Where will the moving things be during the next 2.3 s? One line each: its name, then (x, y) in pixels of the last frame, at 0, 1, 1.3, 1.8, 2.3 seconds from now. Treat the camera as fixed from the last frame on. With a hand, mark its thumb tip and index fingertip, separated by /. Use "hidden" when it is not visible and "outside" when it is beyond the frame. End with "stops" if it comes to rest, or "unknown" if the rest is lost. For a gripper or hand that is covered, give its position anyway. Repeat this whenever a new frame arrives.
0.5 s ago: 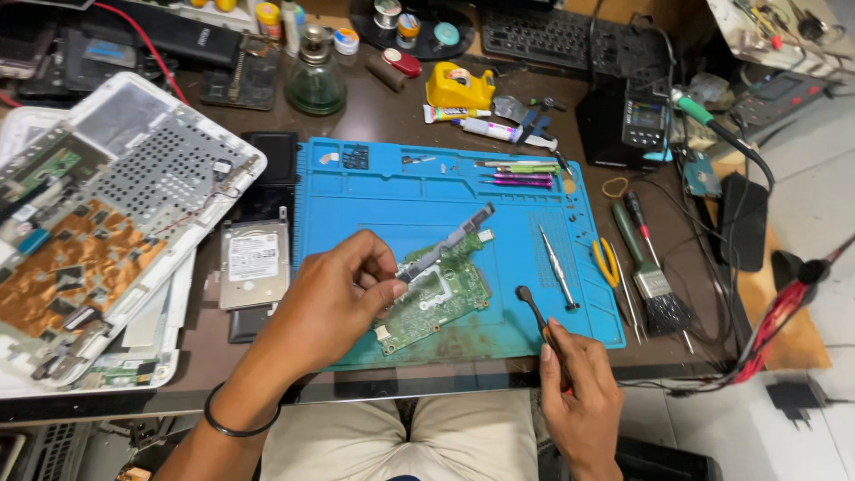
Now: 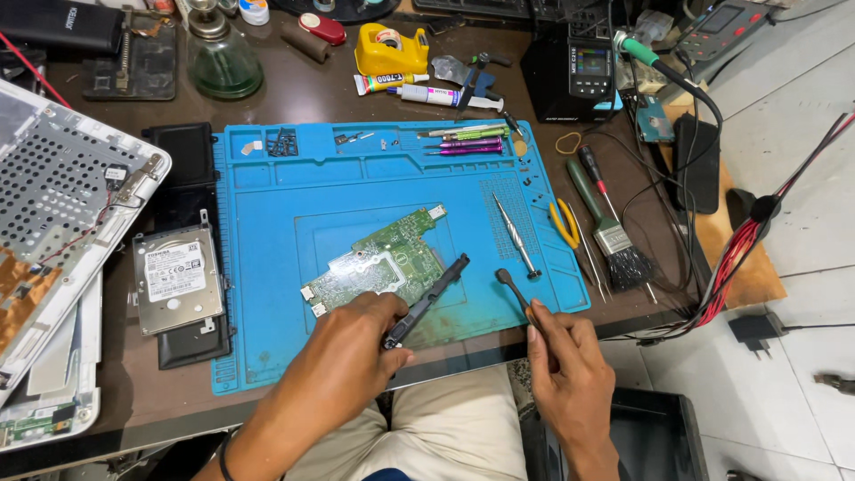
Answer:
dark toothbrush: (524, 305) (482, 306) (462, 325) (431, 351) (500, 295)
left hand: (410, 366)/(406, 329) (399, 349)/(394, 331) (391, 353)/(390, 340) (390, 355)/(389, 340) (399, 347)/(389, 341)
right hand: (535, 341)/(536, 312) (500, 342)/(494, 310) (480, 355)/(471, 328) (462, 387)/(442, 353) (517, 331)/(511, 299)

